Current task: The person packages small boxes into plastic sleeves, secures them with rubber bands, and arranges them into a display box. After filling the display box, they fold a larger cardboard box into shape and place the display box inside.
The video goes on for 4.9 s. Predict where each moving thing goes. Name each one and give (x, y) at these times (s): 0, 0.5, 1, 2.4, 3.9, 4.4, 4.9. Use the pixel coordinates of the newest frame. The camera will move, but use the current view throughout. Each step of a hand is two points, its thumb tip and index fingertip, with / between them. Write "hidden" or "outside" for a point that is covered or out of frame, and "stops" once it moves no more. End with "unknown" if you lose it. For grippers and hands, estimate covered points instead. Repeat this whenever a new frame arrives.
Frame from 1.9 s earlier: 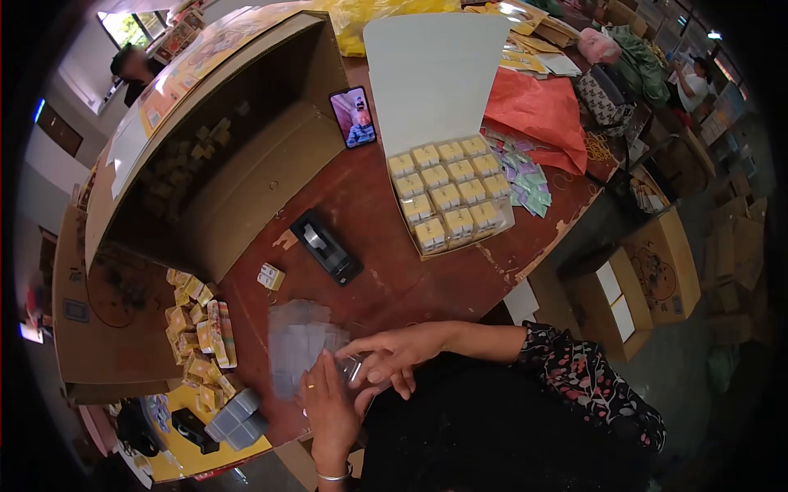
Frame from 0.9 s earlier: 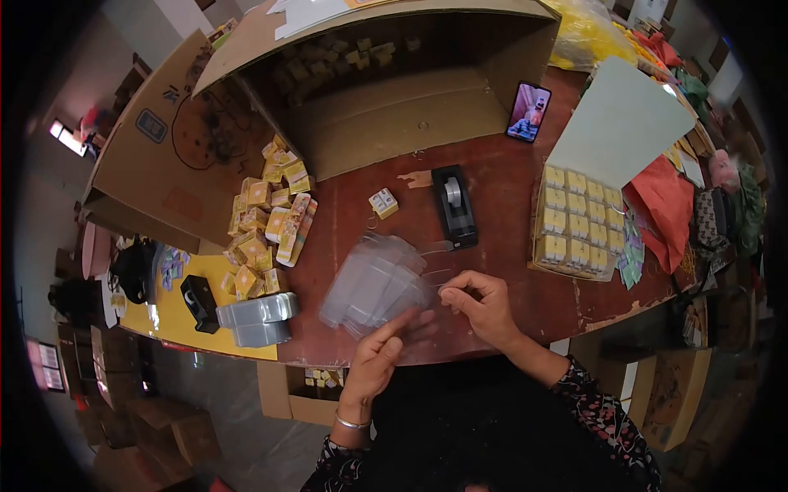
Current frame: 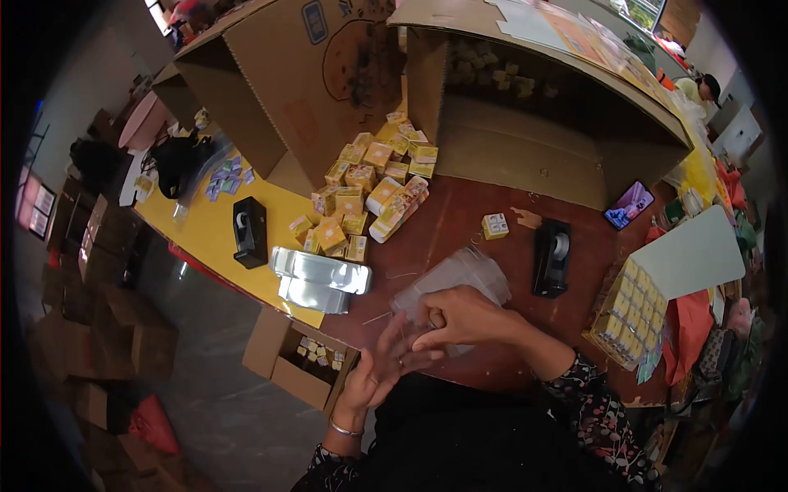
clear plastic sleeve box: (396, 335) (358, 338) (417, 329) (500, 356) (527, 352) (526, 348) (492, 385)
small yellow printed box: (330, 234) (330, 232) (501, 291) (550, 318) (548, 353) (539, 348) (501, 390)
left hand: (359, 347)/(402, 315) (342, 385)/(362, 326) (424, 377)/(411, 308) (506, 383)/(503, 327) (520, 374)/(518, 325) (515, 364)/(513, 324) (485, 383)/(485, 374)
right hand: (429, 342)/(431, 324) (337, 251)/(322, 216) (515, 294)/(483, 258) (537, 333)/(547, 305) (543, 359)/(543, 344) (533, 366)/(540, 321) (499, 381)/(496, 373)

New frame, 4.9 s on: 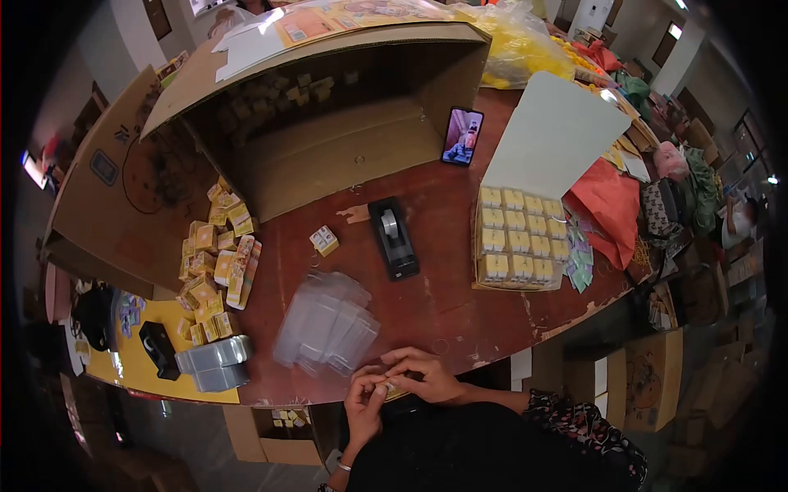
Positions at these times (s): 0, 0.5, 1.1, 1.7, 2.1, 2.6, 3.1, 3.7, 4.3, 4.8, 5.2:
clear plastic sleeve box: (392, 386) (395, 395) (393, 402) (391, 393) (361, 367) (361, 354) (366, 348) (370, 328) (373, 332) (375, 313) (347, 344)
small yellow printed box: (393, 390) (397, 400) (396, 405) (391, 393) (361, 365) (361, 353) (366, 347) (370, 326) (373, 330) (381, 317) (349, 349)
left hand: (384, 387)/(381, 379) (389, 397)/(384, 390) (380, 395)/(380, 389) (392, 409)/(386, 391) (363, 385)/(352, 370) (363, 373)/(352, 356) (367, 368)/(355, 349) (380, 353)/(377, 341) (381, 357)/(371, 338) (350, 365)/(269, 317) (353, 370)/(327, 336)
right hand: (393, 381)/(388, 373) (394, 392)/(399, 384) (387, 393)/(394, 388) (402, 395)/(397, 390) (416, 251)/(415, 251) (408, 247)/(406, 255) (410, 269)/(412, 270) (388, 340)/(383, 330) (387, 343)/(376, 330) (392, 341)/(388, 304) (387, 321)/(376, 294)

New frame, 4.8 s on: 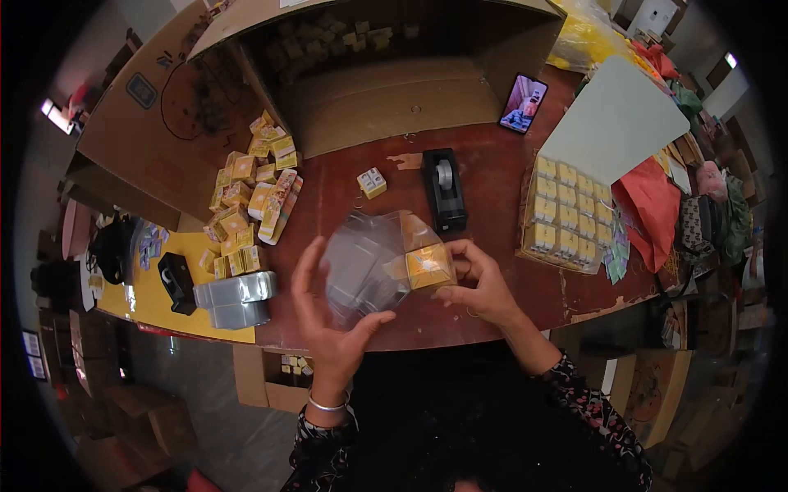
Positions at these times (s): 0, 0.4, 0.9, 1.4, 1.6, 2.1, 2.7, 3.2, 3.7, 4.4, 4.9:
clear plastic sleeve box: (424, 261) (388, 291) (368, 309) (354, 303) (368, 305) (416, 313) (422, 304) (437, 341) (444, 361) (448, 368) (446, 368)
small yellow printed box: (430, 266) (389, 296) (368, 309) (354, 303) (368, 307) (415, 318) (426, 328) (443, 359) (446, 377) stops
pale yellow keypad keychain toy: (372, 183) (372, 183) (366, 185) (363, 199) (388, 209) (434, 251) (420, 296) (435, 335) (442, 356) (447, 365) (445, 366)
left hand: (394, 311)/(315, 247) (389, 319)/(367, 279) (371, 327)/(351, 296) (355, 319)/(334, 289) (368, 320)/(348, 288) (410, 329)/(401, 288) (417, 326)/(392, 268) (434, 357)/(423, 313) (431, 350)/(428, 338) (440, 354)/(440, 344) (435, 362)/(438, 351)
right hand: (438, 292)/(437, 254) (435, 271)/(427, 242) (360, 187)/(375, 158) (363, 195)/(351, 189) (397, 220)/(378, 202) (460, 275)/(423, 225) (464, 286)/(422, 204) (440, 341)/(439, 311) (449, 355)/(453, 339) (451, 350)/(457, 346) (453, 358)/(458, 355)

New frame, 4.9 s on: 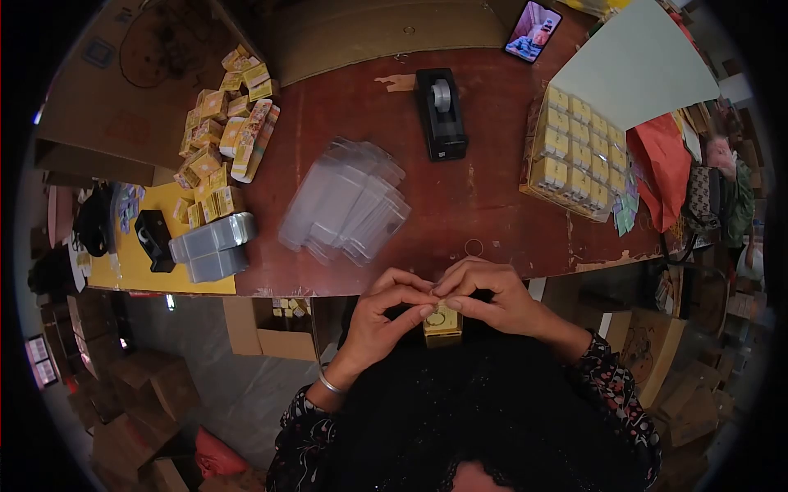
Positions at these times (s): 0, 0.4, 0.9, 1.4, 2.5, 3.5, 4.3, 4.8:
clear plastic sleeve box: (442, 320) (437, 301) (423, 286) (424, 264) (423, 222) (445, 211) (545, 237) (605, 242)
small yellow printed box: (443, 337) (440, 323) (427, 306) (430, 285) (424, 240) (429, 193) (533, 244) (600, 228)
pale yellow keypad keychain toy: (441, 316) (435, 292) (419, 275) (419, 254) (423, 215) (460, 217) (553, 235) (614, 251)
left hand: (430, 312)/(433, 299) (426, 313)/(427, 285) (414, 298)/(412, 270) (413, 274)/(407, 246) (422, 250)/(422, 223) (453, 261)/(473, 255) (527, 257)/(554, 222) (584, 276)/(616, 262)
right hand: (451, 308)/(456, 304) (494, 188)/(488, 175) (454, 126)/(453, 133) (457, 153)/(458, 155) (443, 219)/(451, 193) (494, 229)/(487, 186) (571, 251)/(555, 224) (616, 271)/(627, 244)

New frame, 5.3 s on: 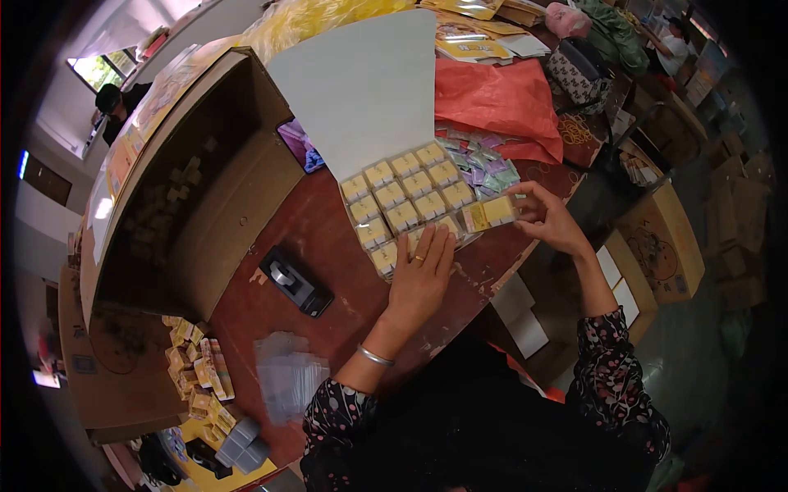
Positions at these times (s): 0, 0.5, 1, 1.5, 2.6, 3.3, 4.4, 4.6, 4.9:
clear plastic sleeve box: (490, 214) (469, 218) (464, 223) (464, 223) hidden hidden hidden hidden hidden
yellow display box with lid: (409, 207) (409, 207) (409, 207) (409, 207) (412, 235) (417, 233) (425, 251) (427, 250) (419, 253)
left hand: (447, 270)/(449, 236) (444, 270)/(448, 235) (435, 266)/(436, 229) (437, 270)/(413, 221) (376, 244)/(331, 217) (403, 236)/(378, 205) (381, 238)/(369, 197) (381, 235)/(369, 199) (421, 302)/(400, 259)
right hand: (519, 226)/(510, 195) (494, 229)/(471, 198) (469, 252)/(453, 201) (461, 251)/(461, 191) (436, 216)/(438, 171) (410, 236)/(402, 201) (434, 203)/(420, 174) (422, 231)/(407, 195) (419, 261)/(406, 221)

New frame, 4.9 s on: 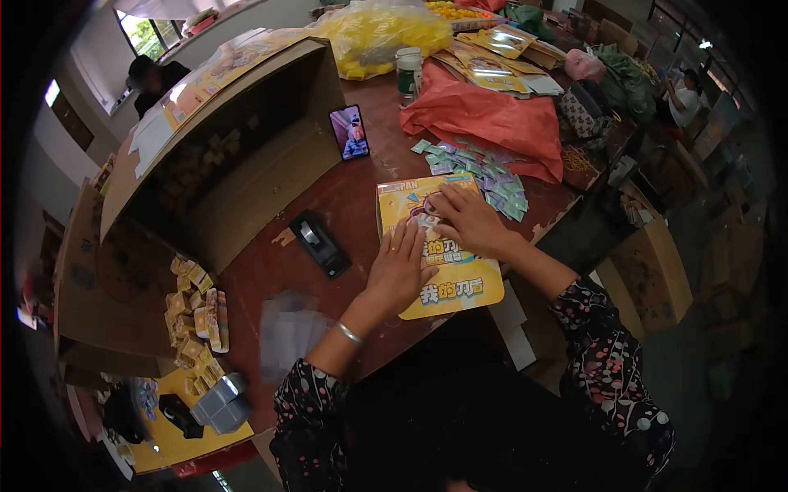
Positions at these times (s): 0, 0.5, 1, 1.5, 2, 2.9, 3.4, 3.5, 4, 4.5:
left hand: (433, 268)/(421, 228) (426, 275)/(425, 241) (404, 294)/(404, 259) (397, 279)/(399, 247) (401, 283)/(402, 261) (431, 280)/(435, 255) (436, 286)/(438, 271) (436, 286)/(438, 273) (440, 282)/(438, 256) (442, 282)/(434, 253)
right hand: (436, 234)/(429, 201) (452, 270)/(435, 242) (484, 275)/(495, 236) (487, 260)/(494, 232) (486, 267)/(490, 248) (333, 228)/(336, 229) (319, 249)/(333, 250) (323, 246)/(334, 250) (327, 246)/(331, 251) (338, 259)/(341, 265)

